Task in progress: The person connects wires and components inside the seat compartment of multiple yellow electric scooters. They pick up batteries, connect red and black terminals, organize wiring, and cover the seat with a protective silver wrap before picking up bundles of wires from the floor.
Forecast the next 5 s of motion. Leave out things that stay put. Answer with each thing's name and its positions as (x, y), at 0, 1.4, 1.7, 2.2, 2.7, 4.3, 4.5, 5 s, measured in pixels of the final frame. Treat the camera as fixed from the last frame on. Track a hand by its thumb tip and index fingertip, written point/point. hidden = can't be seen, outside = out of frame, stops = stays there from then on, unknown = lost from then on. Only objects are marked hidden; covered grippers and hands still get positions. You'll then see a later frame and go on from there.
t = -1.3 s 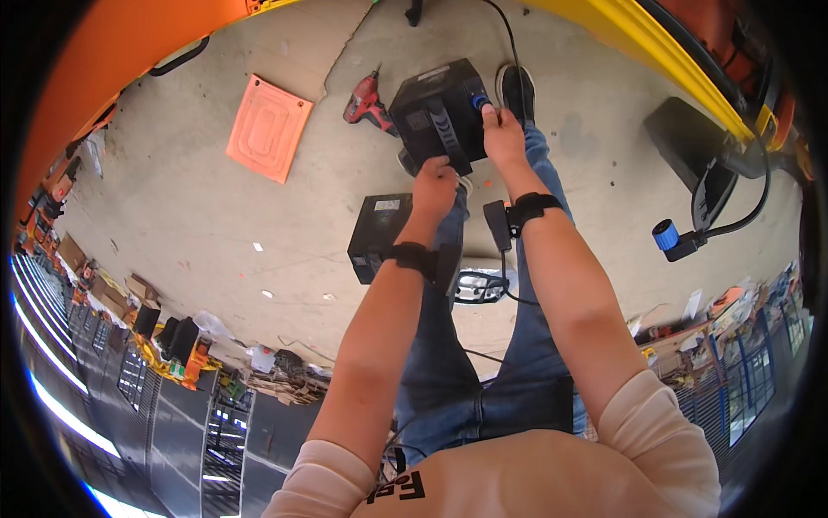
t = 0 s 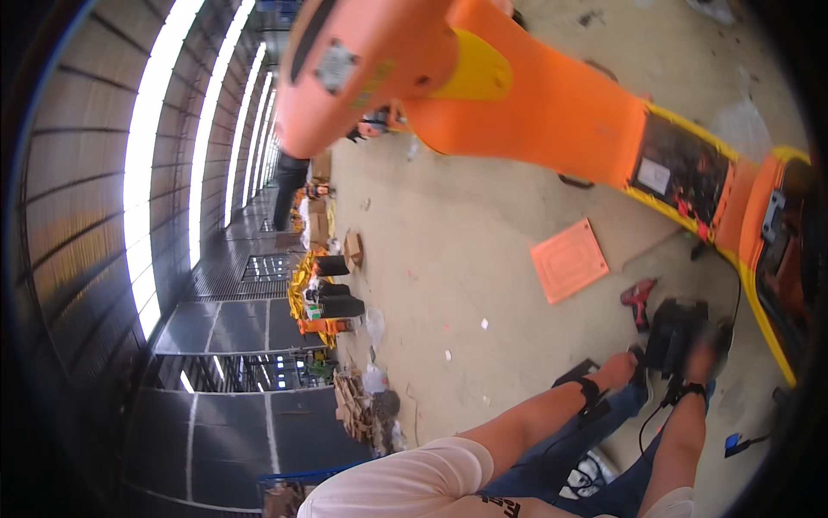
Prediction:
black battery pack with ribbed handle: (675, 334) (675, 334) (675, 334) (675, 334) (675, 334) (583, 333) stops
black power cable with blue plug and red end: (737, 304) (727, 290) (727, 290) (727, 290) (733, 281) (714, 311) (712, 313) (706, 320)
left hand: (630, 365)/(631, 366) (622, 381)/(624, 383) (613, 371)/(617, 373) (634, 394)/(637, 399) (678, 377)/(673, 363) (584, 346)/(578, 347) (574, 347)/(569, 349) (582, 399)/(575, 406)
right hand: (697, 337)/(701, 334) (699, 350)/(707, 349) (689, 348)/(693, 355) (713, 337)/(717, 348) (716, 309)/(711, 327) (700, 361)/(695, 378) (686, 370)/(687, 385) (673, 365)/(678, 379)

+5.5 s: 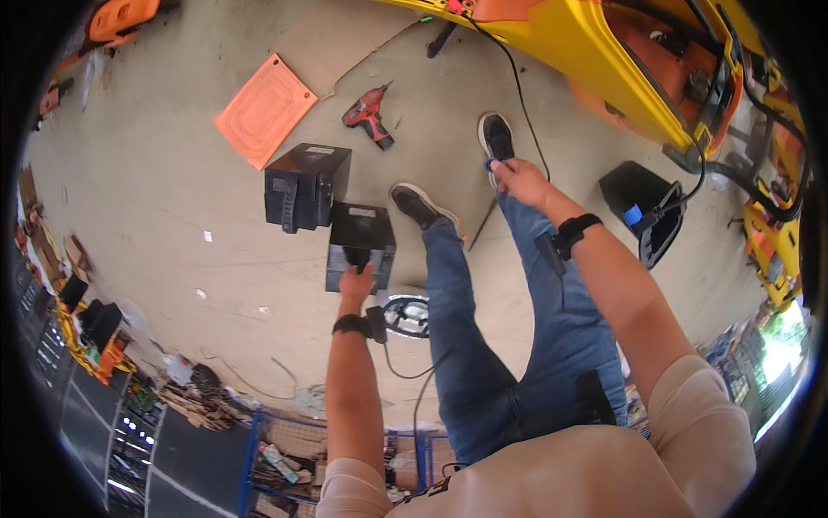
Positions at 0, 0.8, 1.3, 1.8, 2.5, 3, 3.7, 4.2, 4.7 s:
black battery pack: (361, 246) (463, 142) (450, 136) stops
black power cable with blue plug and red end: (530, 126) (518, 91) (513, 82) (513, 85) (505, 78) (498, 84) (512, 93) stops
left hand: (370, 265)/(364, 278) (453, 144)/(458, 157) (425, 137)/(436, 147) (407, 221)/(413, 223) (411, 220)/(416, 219) (365, 228)/(369, 223) (91, 259)/(101, 227) (130, 261)/(146, 230) (282, 302)/(293, 286)
right hand: (494, 165)/(502, 181) (512, 147)/(508, 161) (494, 125)/(492, 137) (464, 111)/(470, 116) (457, 110)/(465, 114) (435, 133)/(451, 127) (632, 170)/(624, 178) (626, 134)/(622, 134) (637, 89)/(638, 77)

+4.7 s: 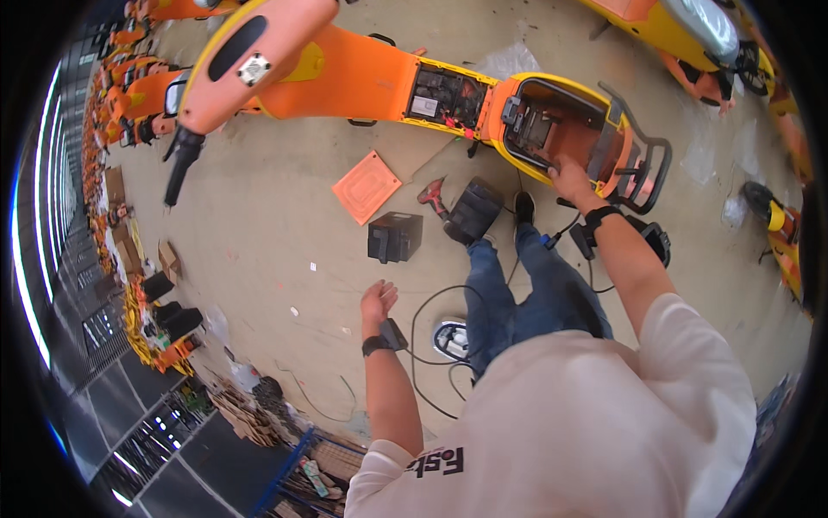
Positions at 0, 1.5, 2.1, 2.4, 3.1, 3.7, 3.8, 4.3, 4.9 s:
black power cable with blue plug and red end: (520, 181) (520, 181) (520, 181) (520, 181) (520, 181) (520, 181) (520, 181) (495, 156) (506, 168)
left hand: (378, 282)/(383, 280) (459, 126)/(457, 122) (457, 131)/(456, 122) (456, 126)/(453, 126) (453, 125)/(453, 129) (455, 123)/(452, 127) (458, 127)/(457, 135) (470, 134)/(473, 140) (456, 128)/(463, 133)

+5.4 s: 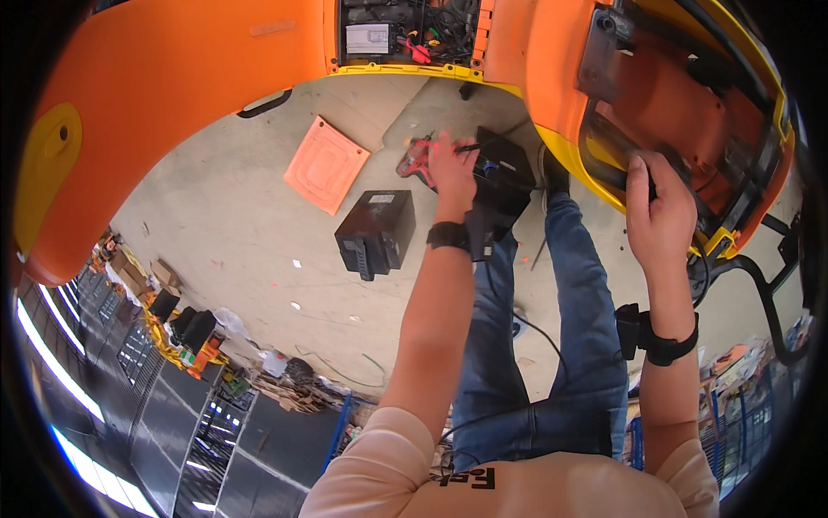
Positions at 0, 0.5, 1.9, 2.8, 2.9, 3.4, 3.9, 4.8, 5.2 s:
black power cable with blue plug and red end: (521, 124) (506, 130) (463, 126) stops
yellow wire connector with red cap: (419, 53) (419, 53) (439, 57) (448, 84) (450, 79) (432, 50) (446, 53) (448, 52) (439, 53)
left hand: (438, 134)/(451, 136) (404, 206)/(413, 204) (438, 60)/(451, 58) (430, 49)/(429, 42) (430, 49)/(429, 42) (434, 46)/(435, 36) (433, 42)/(429, 31) stops
right hand: (641, 163)/(638, 159) (650, 169)/(655, 150) (447, 49)/(445, 51) (462, 87)/(462, 61) (467, 75)/(473, 49) (450, 37)/(448, 32) (448, 28)/(461, 26) stops

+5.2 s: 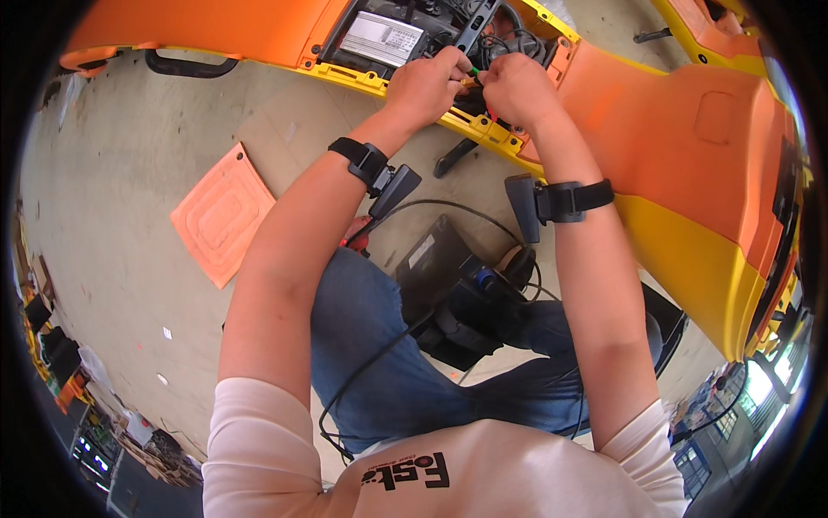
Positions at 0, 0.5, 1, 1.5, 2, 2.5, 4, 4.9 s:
yellow wire connector with red cap: (486, 93) (480, 82) (495, 108) (475, 81) (468, 78) (483, 94) (487, 81) (487, 81)
left hand: (459, 82)/(461, 68) (456, 84)/(460, 73) (476, 117)/(493, 91) (460, 93)/(460, 73) (447, 87)/(450, 64) (468, 112)/(474, 86) (410, 8)/(395, 8) (508, 106)/(483, 71)
right hand: (486, 77)/(493, 79) (483, 78)/(486, 79) (487, 129)/(510, 107) (491, 148)/(498, 128) (490, 150)/(495, 129) (489, 149)/(493, 129) stops

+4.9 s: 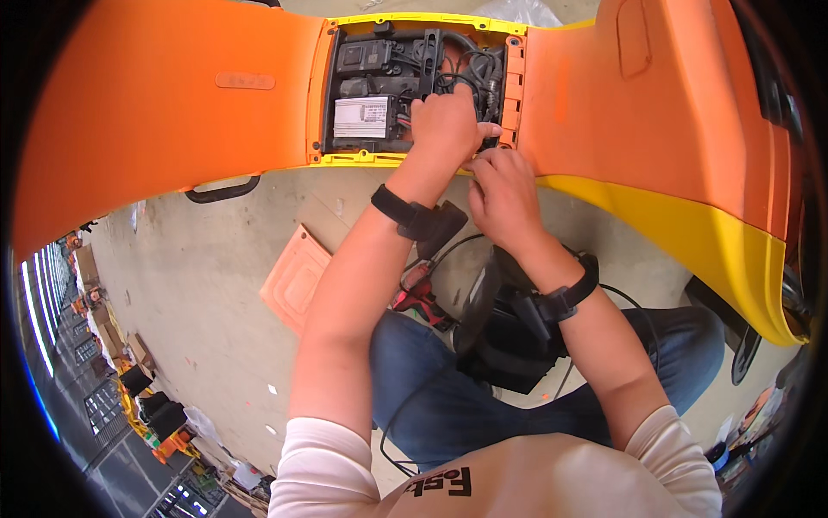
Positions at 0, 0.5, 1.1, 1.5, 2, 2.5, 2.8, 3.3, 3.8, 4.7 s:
black power cable with blue plug and red end: (476, 236) (476, 236) (476, 236) (476, 236) (476, 236) (476, 236) (552, 258) (522, 253) (512, 263) (587, 283)
left hand: (492, 130)/(456, 107) (476, 124)/(448, 111) (449, 186)/(425, 162) (487, 353)/(475, 342) (451, 379)/(446, 376) (491, 379)/(490, 385) (469, 420)/(472, 415) (342, 406)/(329, 396) (424, 388)/(418, 376) (460, 332)/(476, 346)
right hand: (481, 184)/(474, 168) (471, 186)/(467, 172) (492, 308)/(494, 283) (633, 479)/(638, 455) (607, 488)/(618, 465) (614, 488)/(621, 464) (515, 322)/(533, 305) (511, 267)/(532, 262) (520, 281)/(533, 285) (550, 455)/(554, 439)

